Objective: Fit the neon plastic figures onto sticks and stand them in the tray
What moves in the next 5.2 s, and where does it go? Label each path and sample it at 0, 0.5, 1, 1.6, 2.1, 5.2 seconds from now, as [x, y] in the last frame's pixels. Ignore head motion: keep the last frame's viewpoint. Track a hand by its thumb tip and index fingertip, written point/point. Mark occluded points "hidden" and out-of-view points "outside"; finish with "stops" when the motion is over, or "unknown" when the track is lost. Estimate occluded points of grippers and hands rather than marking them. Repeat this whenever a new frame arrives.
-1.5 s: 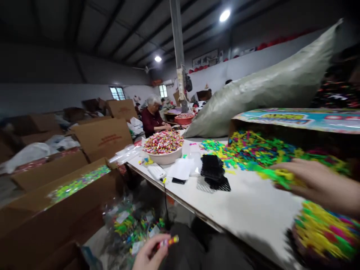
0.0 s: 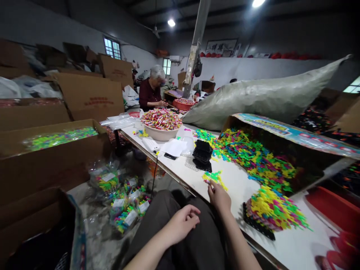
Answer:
candy-filled stick with red cap: [208, 189] [222, 180] [212, 184] [199, 214] [211, 212] [224, 238]
small bunch of yellow plastic figures: hidden hidden hidden [189, 214] [180, 201] [199, 221]
left hand: [198, 218]/[200, 215] [192, 203]/[193, 203] [196, 204]/[196, 204] [191, 204]/[195, 221] [189, 200]/[191, 204] [209, 225]/[204, 224]
right hand: [211, 185]/[211, 181] [222, 181]/[221, 178] [210, 184]/[209, 181] [195, 214]/[187, 203] [207, 220]/[204, 213] [224, 240]/[217, 230]

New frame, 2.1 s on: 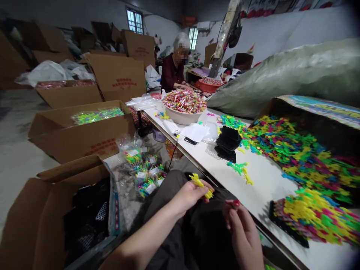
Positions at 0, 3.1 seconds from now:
candy-filled stick with red cap: [235, 204] [247, 232]
small bunch of yellow plastic figures: [201, 186] [219, 209]
left hand: [212, 188]/[213, 192] [231, 215]/[224, 212]
right hand: [230, 210]/[225, 203] [247, 234]/[239, 222]

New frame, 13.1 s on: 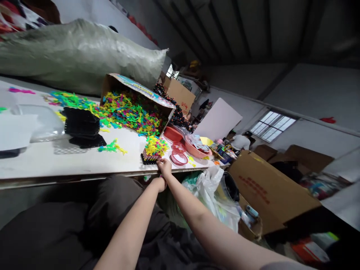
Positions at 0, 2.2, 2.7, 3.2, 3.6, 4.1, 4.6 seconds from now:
bunch of yellow and blue plastic figures: hidden [145, 126] [142, 147] [137, 193] [145, 194] [151, 194] [145, 199]
right hand: [158, 161]/[158, 161] [148, 126]/[144, 125] [152, 152]/[140, 145] [159, 175]/[154, 175] [163, 173]/[161, 172] [166, 176]/[165, 174] [159, 181]/[159, 179]

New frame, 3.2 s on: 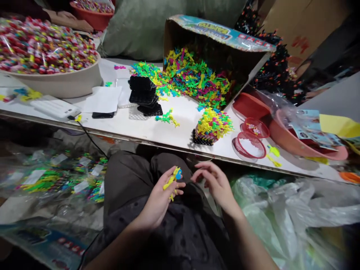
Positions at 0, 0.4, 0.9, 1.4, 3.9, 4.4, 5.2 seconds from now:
bunch of yellow and blue plastic figures: [173, 178] [178, 186] [182, 193] [177, 192] [153, 176] [136, 173] [136, 172]
candy-filled stick with red cap: hidden [206, 172] [209, 180] [201, 177] [212, 172] [215, 146] [214, 144]
yellow plastic figure: hidden hidden hidden hidden [212, 155] [230, 139] hidden
left hand: [177, 182]/[175, 169] [186, 190]/[184, 175] [189, 202]/[187, 179] [182, 198]/[185, 182] [154, 177]/[153, 167] [138, 172]/[137, 162] [136, 172]/[137, 161]
right hand: [202, 171]/[195, 168] [207, 172]/[207, 167] [209, 182]/[209, 176] [199, 180]/[200, 176] [210, 177]/[207, 171] [210, 148]/[212, 146] [212, 143]/[214, 142]

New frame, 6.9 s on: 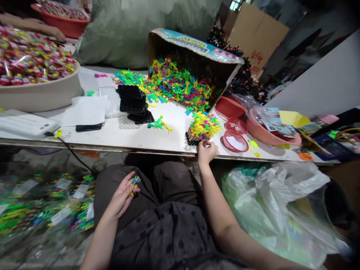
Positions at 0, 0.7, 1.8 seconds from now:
left hand: [134, 184]/[134, 172] [137, 184]/[135, 172] [194, 146]/[194, 143]

